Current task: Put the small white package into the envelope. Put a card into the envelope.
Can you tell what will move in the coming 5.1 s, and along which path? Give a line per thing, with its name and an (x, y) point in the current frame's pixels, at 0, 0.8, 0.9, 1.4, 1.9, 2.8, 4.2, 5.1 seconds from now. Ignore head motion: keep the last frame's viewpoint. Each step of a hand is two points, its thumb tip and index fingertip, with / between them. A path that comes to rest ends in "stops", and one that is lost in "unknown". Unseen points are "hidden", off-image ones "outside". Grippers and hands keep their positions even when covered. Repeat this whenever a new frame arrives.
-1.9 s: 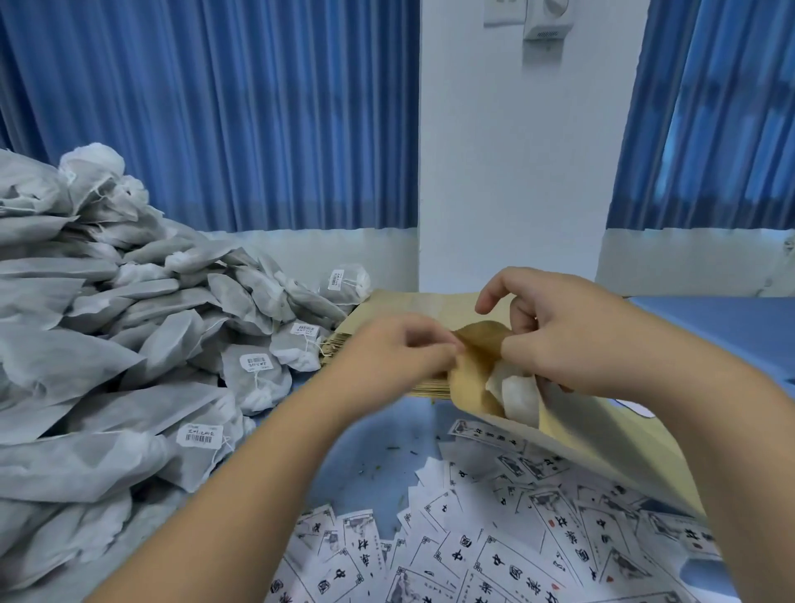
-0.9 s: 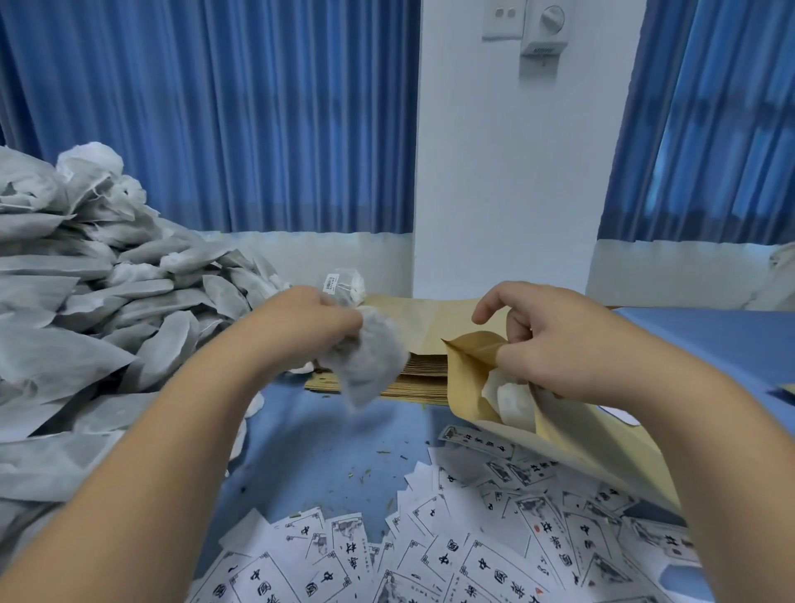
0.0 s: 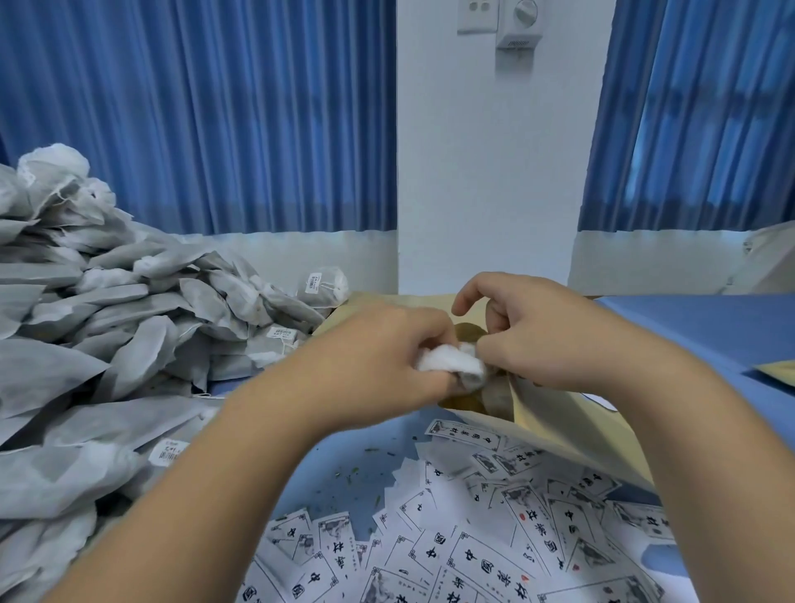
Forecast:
kraft paper envelope: (565, 416) (572, 417) (572, 418) (575, 415) (586, 418) (593, 413) (604, 424) (724, 549)
small white sachet with barcode tag: (452, 366) (469, 355) (475, 360) (504, 386) (528, 407) (534, 406) (536, 415) hidden
white printed card: hidden hidden hidden hidden (421, 504) (428, 515) (518, 444) hidden
left hand: (471, 380)/(453, 368) (501, 400)/(461, 417) (510, 403)/(465, 409) (503, 377)/(478, 407) (440, 464)/(416, 469) (451, 504)/(435, 475) (510, 428)/(523, 431) (599, 503)/(614, 417)
right hand: (479, 345)/(451, 319) (476, 335)/(446, 314) (470, 336)/(439, 316) (488, 336)/(465, 312) (519, 348)/(501, 336) (515, 347)/(507, 330) (528, 358)/(502, 336) (639, 536)/(657, 534)

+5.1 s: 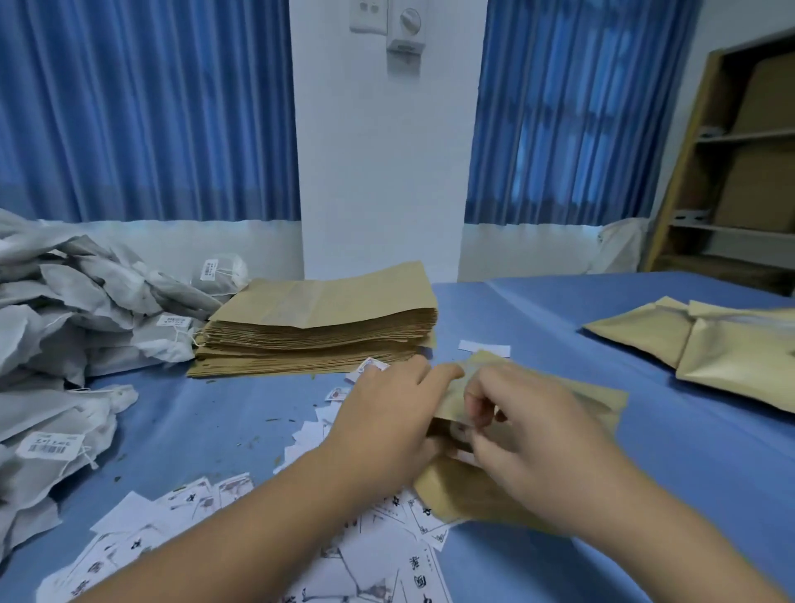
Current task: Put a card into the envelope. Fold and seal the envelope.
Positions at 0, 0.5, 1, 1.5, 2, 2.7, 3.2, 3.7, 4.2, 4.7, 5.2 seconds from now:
kraft paper envelope: (522, 435) (549, 438) (568, 437) (577, 430) (581, 426) (562, 422) (560, 419) (564, 421) (571, 417) (587, 428) (586, 431)
left hand: (454, 426)/(465, 360) (494, 466)/(490, 396) (493, 464)/(529, 416) (517, 472)/(535, 425) (501, 489)/(528, 471) (521, 508)/(539, 469) (542, 527)/(547, 486) (522, 504)/(533, 471) (471, 470)/(476, 460) (455, 496)/(479, 486) (498, 515)/(512, 506)
right hand: (468, 435)/(474, 426) (567, 508)/(514, 459) (589, 499)/(540, 460) (599, 508)/(552, 475) (618, 515)/(550, 464) (582, 525)/(555, 497) (564, 519)/(569, 518) (571, 552)/(615, 573) (611, 490)/(612, 505) (630, 566)/(627, 552) (594, 530)/(612, 543)

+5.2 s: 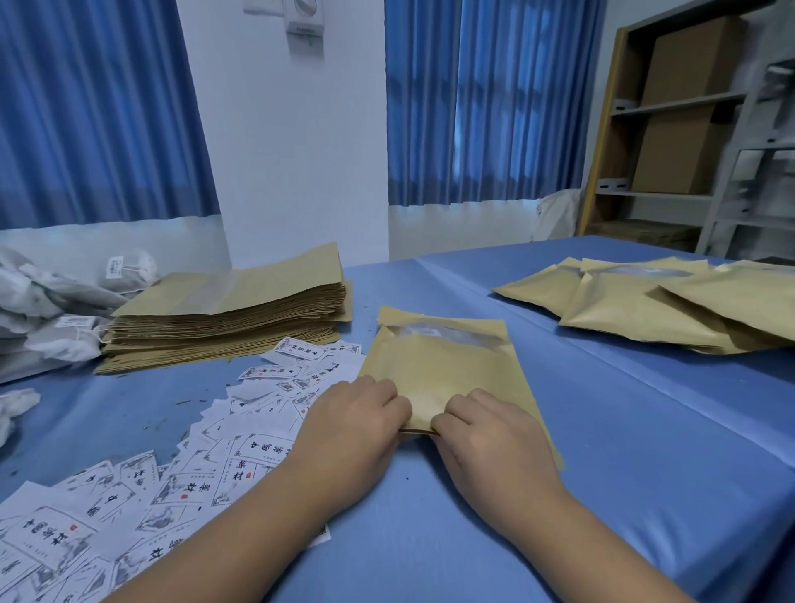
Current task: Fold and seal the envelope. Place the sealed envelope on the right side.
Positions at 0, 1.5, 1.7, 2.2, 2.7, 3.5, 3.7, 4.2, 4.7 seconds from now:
kraft paper envelope: (447, 370) (407, 367) (415, 364) (421, 359) (423, 369) (668, 266) outside outside outside
left hand: (379, 451)/(384, 440) (384, 427)/(385, 430) (326, 416)/(340, 405) (313, 398)/(313, 394) (348, 372)/(354, 366) (526, 306)/(530, 289) (649, 270)/(648, 254) (661, 311)/(657, 309) (527, 310)/(530, 309)
right hand: (458, 450)/(461, 455) (442, 420)/(464, 440) (460, 412)/(479, 431) (462, 408)/(478, 425) (466, 408)/(477, 413) (639, 360)/(631, 326) (772, 321)/(786, 280) outside (625, 330)/(618, 332)

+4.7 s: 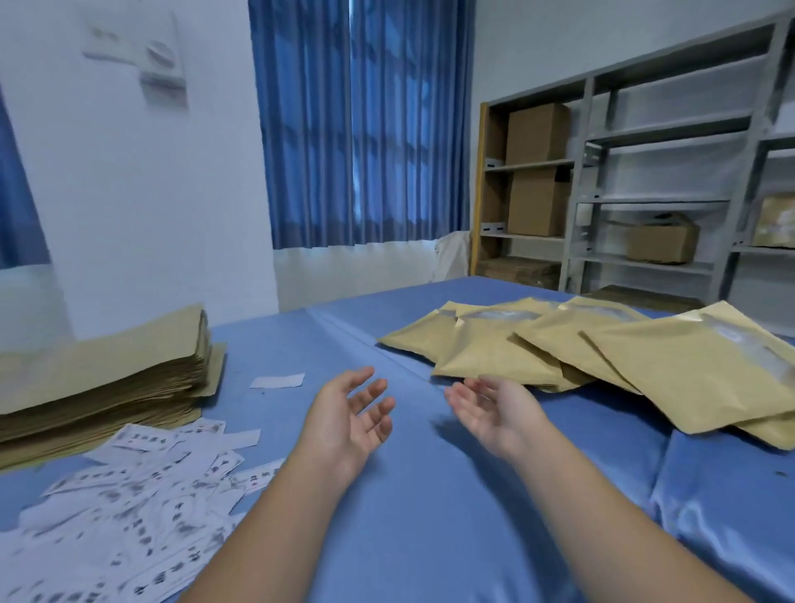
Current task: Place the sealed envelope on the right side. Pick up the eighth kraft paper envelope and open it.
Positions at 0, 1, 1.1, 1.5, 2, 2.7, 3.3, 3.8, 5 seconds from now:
kraft paper envelope: (93, 361) (93, 361) (93, 361) (86, 368) (29, 436) (198, 446) (238, 495) (237, 497) (229, 492)
left hand: (374, 378)/(379, 376) outside outside outside outside outside outside/(18, 512) outside/(12, 532) outside/(15, 521)
right hand: (471, 382)/(464, 385) (72, 421)/(61, 359) (110, 406)/(95, 347) (97, 392)/(101, 393) outside outside outside outside outside

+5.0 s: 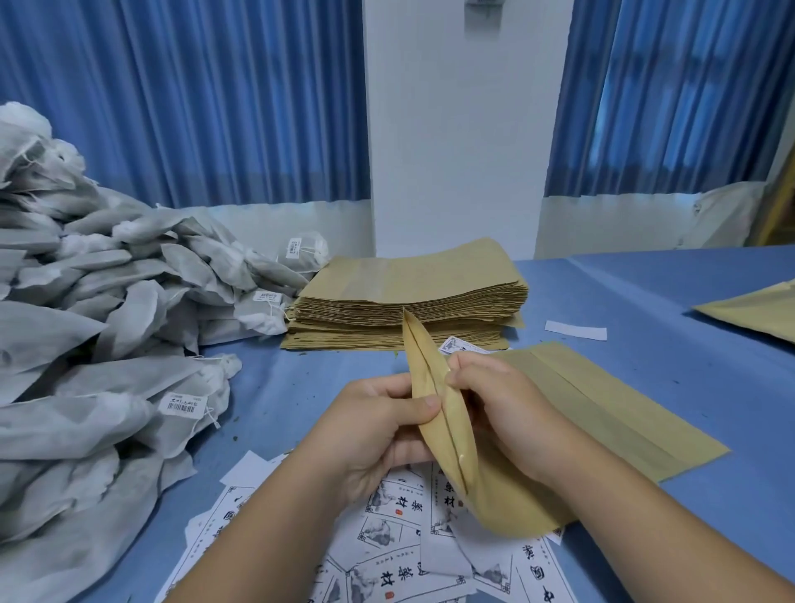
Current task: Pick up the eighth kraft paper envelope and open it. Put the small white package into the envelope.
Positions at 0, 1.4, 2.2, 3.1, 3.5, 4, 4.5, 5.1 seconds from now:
kraft paper envelope: (559, 429) (563, 447) (527, 399) (425, 318) (433, 311) (448, 303) stops
small white sachet with barcode tag: (181, 412) (181, 412) (181, 412) (181, 412) (195, 397) (210, 382) (280, 347) (316, 400)
left hand: (436, 406)/(457, 394) (445, 410)/(467, 393) (416, 393)/(419, 401) (333, 334)/(338, 321) (245, 358)/(227, 331) (205, 383)/(187, 359) (275, 345)/(273, 334) (318, 416)/(315, 357)
right hand: (443, 381)/(449, 392) (446, 388)/(480, 399) (419, 364)/(444, 366) (356, 287)/(320, 285) (363, 290)/(318, 289) (370, 287)/(329, 287) (380, 277)/(344, 277) (391, 278)/(358, 281)

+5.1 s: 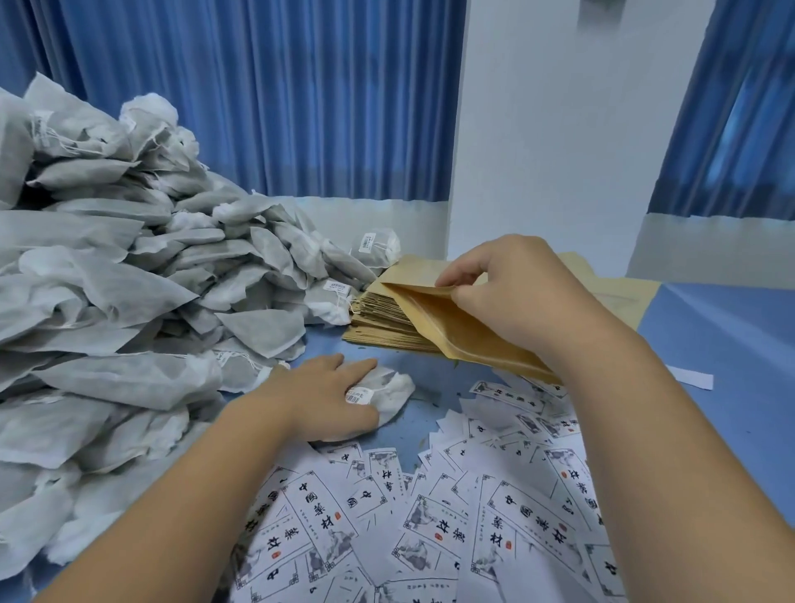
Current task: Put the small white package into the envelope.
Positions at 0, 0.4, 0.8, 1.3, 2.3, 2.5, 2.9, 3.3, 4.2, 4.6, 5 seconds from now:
kraft paper envelope: (522, 317) (525, 314) (541, 311) (543, 315) (521, 284) (490, 270) (470, 293) (459, 288) (431, 308) (434, 299) (429, 304)
small white sachet with barcode tag: (370, 398) (354, 370) (413, 323) (454, 348) (464, 335) (459, 344) (474, 371) (447, 329) (414, 330) (426, 317) (423, 322)
left hand: (370, 414)/(375, 354) (358, 377)/(352, 325) (407, 340)/(403, 284) (443, 355)/(441, 326) (480, 339)/(462, 288) (481, 332)/(441, 324) (495, 443)/(498, 330) (430, 353)/(448, 314) (438, 317)/(410, 343) (308, 326)/(320, 305) (193, 372)/(194, 367)
right hand: (464, 285)/(429, 284) (463, 288)/(431, 289) (467, 286)/(445, 288) (479, 282)/(451, 279) (457, 267)/(434, 270) (441, 279)/(414, 282) (449, 276)/(423, 280) (456, 292)/(424, 274) (429, 269)/(402, 271) (453, 274)/(433, 269) (455, 285)/(429, 280)

